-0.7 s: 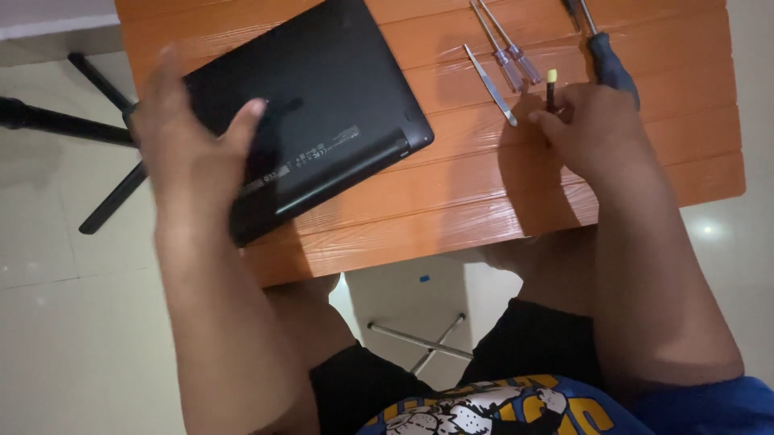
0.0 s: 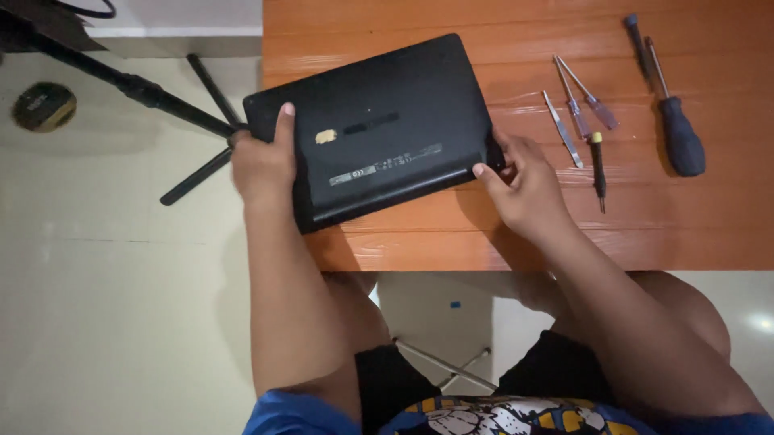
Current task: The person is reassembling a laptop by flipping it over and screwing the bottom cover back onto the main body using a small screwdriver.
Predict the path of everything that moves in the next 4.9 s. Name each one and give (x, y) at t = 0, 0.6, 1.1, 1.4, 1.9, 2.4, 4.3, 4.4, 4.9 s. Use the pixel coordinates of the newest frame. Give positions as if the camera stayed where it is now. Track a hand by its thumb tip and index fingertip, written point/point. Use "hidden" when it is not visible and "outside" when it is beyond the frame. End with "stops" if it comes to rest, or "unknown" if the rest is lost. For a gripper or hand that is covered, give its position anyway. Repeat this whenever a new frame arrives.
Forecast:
black ASUS laptop: (373, 130) (402, 98) (352, 208) (420, 155) (437, 180) (436, 180) (415, 170) (422, 171) (410, 152)
left hand: (290, 108)/(259, 140) (232, 106)/(218, 114) unknown
right hand: (478, 166)/(496, 129) (563, 158)/(547, 120) (622, 210)/(537, 123) (562, 155)/(591, 92) (524, 148)/(548, 118) (444, 264)/(447, 195) unknown

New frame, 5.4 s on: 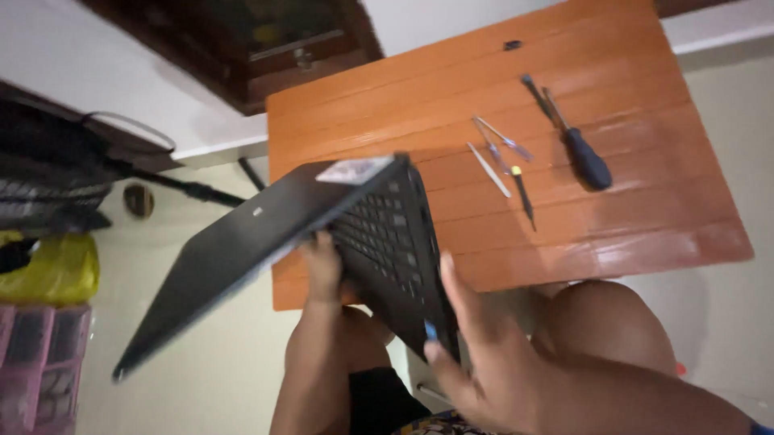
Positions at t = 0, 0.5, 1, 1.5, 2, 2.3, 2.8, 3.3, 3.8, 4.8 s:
black ASUS laptop: (345, 248) (351, 268) (387, 205) (430, 208) (428, 251) (386, 180) (388, 176) (385, 177) (383, 193) (384, 197)
left hand: (313, 221)/(318, 207) (298, 235)/(299, 227) (305, 236)/(303, 232) (398, 367)/(313, 240) outside/(317, 295) (275, 260)/(260, 191) (321, 202)/(313, 194) (274, 195)/(216, 188) (348, 215)/(345, 216) (399, 268)/(386, 255)
right hand: (434, 348)/(452, 262) (430, 393)/(452, 319) (494, 200)/(502, 152) (466, 179)/(461, 161) (429, 223)/(407, 189) (472, 166)/(476, 153) (443, 172)/(464, 149) (443, 167)/(465, 156) (492, 133)/(487, 153) (472, 161)/(479, 164)

